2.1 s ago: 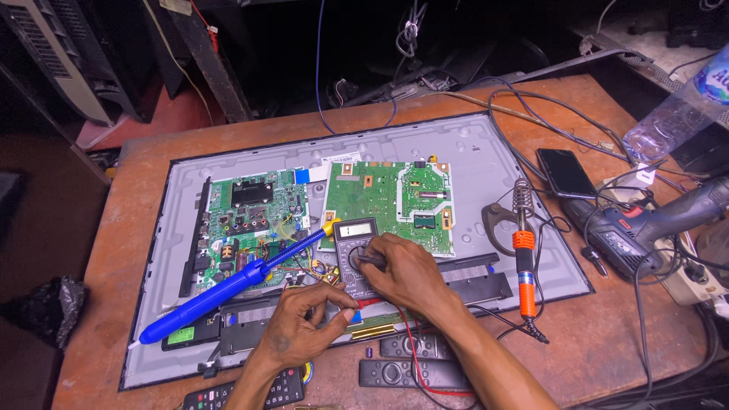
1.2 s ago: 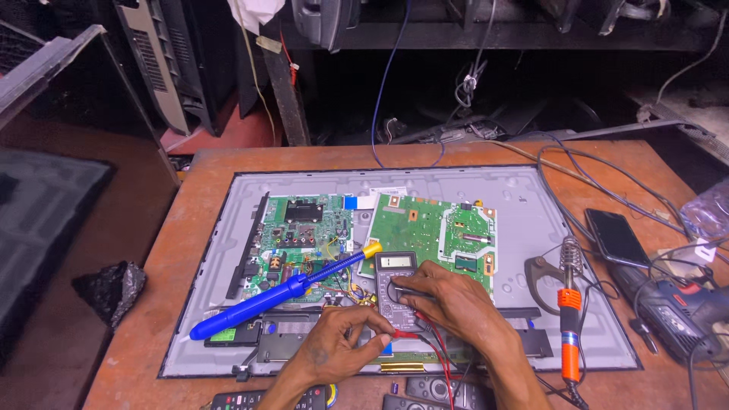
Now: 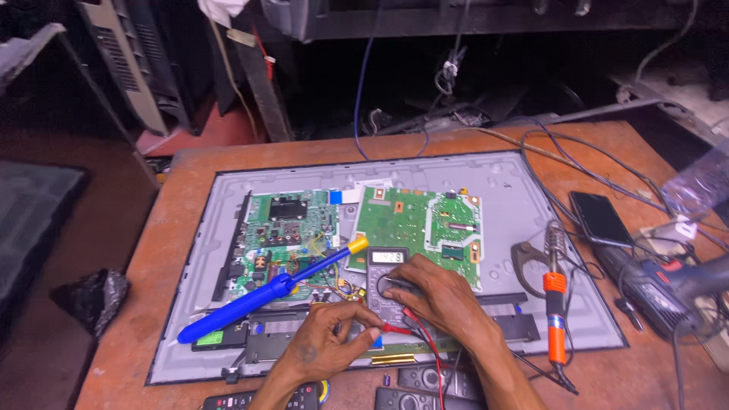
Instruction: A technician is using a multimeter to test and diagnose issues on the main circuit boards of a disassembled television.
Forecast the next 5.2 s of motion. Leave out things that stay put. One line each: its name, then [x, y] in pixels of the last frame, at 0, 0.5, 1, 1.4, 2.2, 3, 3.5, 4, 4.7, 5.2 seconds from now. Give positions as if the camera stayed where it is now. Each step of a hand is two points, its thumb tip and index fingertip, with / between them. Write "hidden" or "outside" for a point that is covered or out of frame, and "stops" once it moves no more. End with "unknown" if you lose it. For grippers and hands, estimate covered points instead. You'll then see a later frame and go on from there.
right hand: [388, 295]/[392, 280] [389, 294]/[391, 279] [387, 295]/[391, 279] [387, 293]/[395, 283] [382, 289]/[408, 297] [407, 294]/[434, 305] [409, 298]/[424, 301] [404, 298]/[386, 286] [406, 294]/[389, 289] [396, 297]/[405, 284]

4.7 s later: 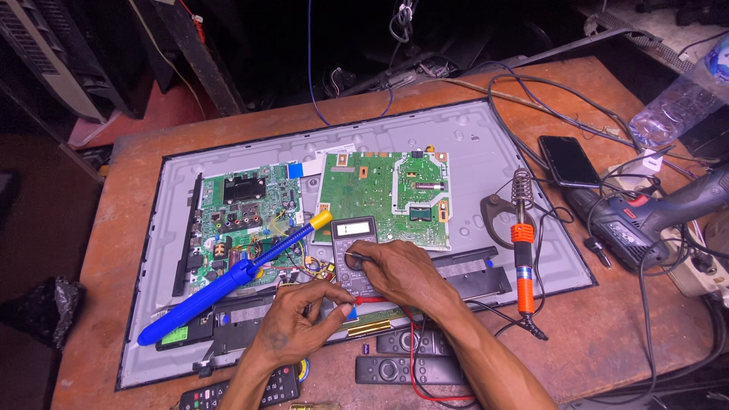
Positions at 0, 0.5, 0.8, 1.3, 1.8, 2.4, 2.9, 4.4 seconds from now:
red and black multimeter probes: [370, 300] [364, 300] [360, 302] [361, 302] [366, 302] [375, 308] [370, 272] [393, 252]
small dark capacitor: hidden hidden hidden hidden hidden hidden [332, 268] [357, 248]
left hand: [349, 309]/[350, 305] [348, 309]/[350, 306] [348, 309]/[351, 305] [348, 310]/[351, 306] [348, 309]/[352, 303] [355, 313]/[357, 308] [338, 276]/[338, 260] [353, 259]/[359, 241]
right hand: [371, 264]/[354, 262] [360, 270]/[369, 255] [356, 266]/[371, 257] [359, 273]/[370, 258] [366, 274]/[366, 254] [367, 277]/[365, 258] [345, 287]/[342, 263] [370, 261]/[374, 245]

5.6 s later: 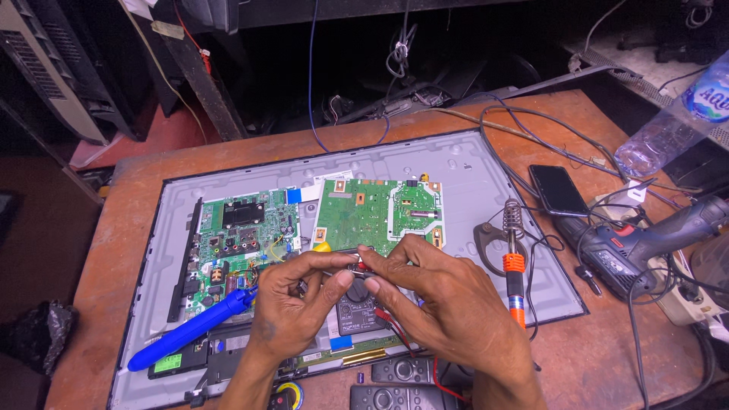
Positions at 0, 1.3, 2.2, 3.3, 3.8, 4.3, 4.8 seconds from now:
red and black multimeter probes: [372, 272] [352, 311] [352, 313] [353, 314] stops
small dark capacitor: [351, 270] [339, 314] stops
left hand: [350, 275]/[354, 261] [338, 320]/[342, 308] stops
right hand: [373, 290]/[355, 250] [352, 321]/[343, 298] [354, 324]/[346, 300] [355, 323]/[347, 293] [353, 323]/[345, 295] [354, 322]/[346, 296] [351, 329]/[346, 298]

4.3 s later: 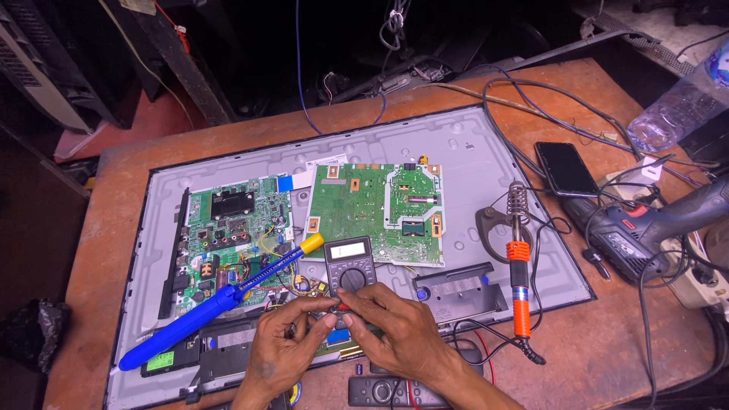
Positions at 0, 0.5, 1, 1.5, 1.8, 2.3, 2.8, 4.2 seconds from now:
red and black multimeter probes: [347, 310] [350, 314] [347, 317] [352, 323] [352, 327] [350, 327] [347, 324] [341, 321]
left hand: [334, 319]/[338, 302] [334, 318]/[336, 303] [332, 317]/[331, 304] [342, 325]/[335, 312] [342, 327]/[333, 317] stops
right hand: [349, 319]/[340, 291] [346, 325]/[340, 293] [357, 321]/[337, 297] [360, 327]/[341, 305] [358, 328]/[340, 306] [353, 334]/[336, 305] [357, 325]/[336, 304] [352, 327]/[333, 304]

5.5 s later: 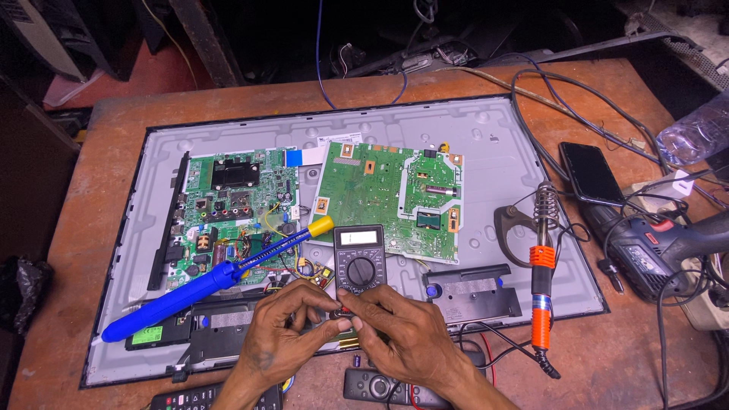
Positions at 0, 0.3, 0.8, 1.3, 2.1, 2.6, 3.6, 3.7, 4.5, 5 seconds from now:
left hand: [346, 323]/[338, 309] [345, 323]/[337, 309] [343, 321]/[339, 307] [341, 314]/[343, 285] [336, 311]/[341, 300] stops
right hand: [358, 319]/[342, 294] [358, 319]/[342, 293] [363, 325]/[345, 295] [367, 320]/[354, 294] [373, 316]/[349, 296] [357, 318]/[348, 284] stops

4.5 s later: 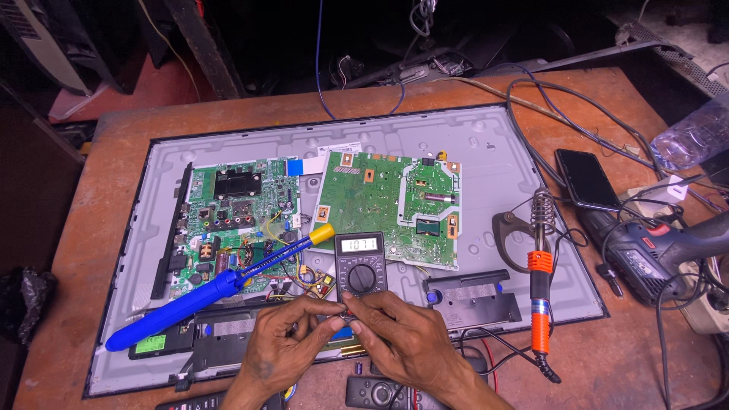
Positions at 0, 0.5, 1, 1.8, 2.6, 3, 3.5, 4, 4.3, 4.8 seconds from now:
red and black multimeter probes: [352, 317] [351, 316] [351, 317] [353, 321] [350, 320] [347, 320] [345, 320] [359, 319] [377, 317] [382, 329]
small dark capacitor: [339, 315] [340, 316] [340, 315] [337, 316] [336, 322] [335, 322] [333, 323] [334, 321] [285, 278] [354, 316]
left hand: [338, 322]/[341, 311] [338, 322]/[341, 311] [339, 322]/[342, 312] [341, 323]/[338, 309] [347, 329]/[338, 316] [347, 329]/[336, 317] [349, 329]/[336, 318] [342, 328]/[333, 313] [276, 278]/[292, 266] [338, 297]/[367, 282]
right hand: [357, 325]/[346, 298] [357, 325]/[346, 298] [357, 325]/[346, 298] [357, 330]/[346, 302] [364, 328]/[345, 303] [360, 327]/[343, 301] [365, 327]/[344, 302] [361, 331]/[352, 292] [372, 318]/[365, 304] [361, 333]/[360, 307]

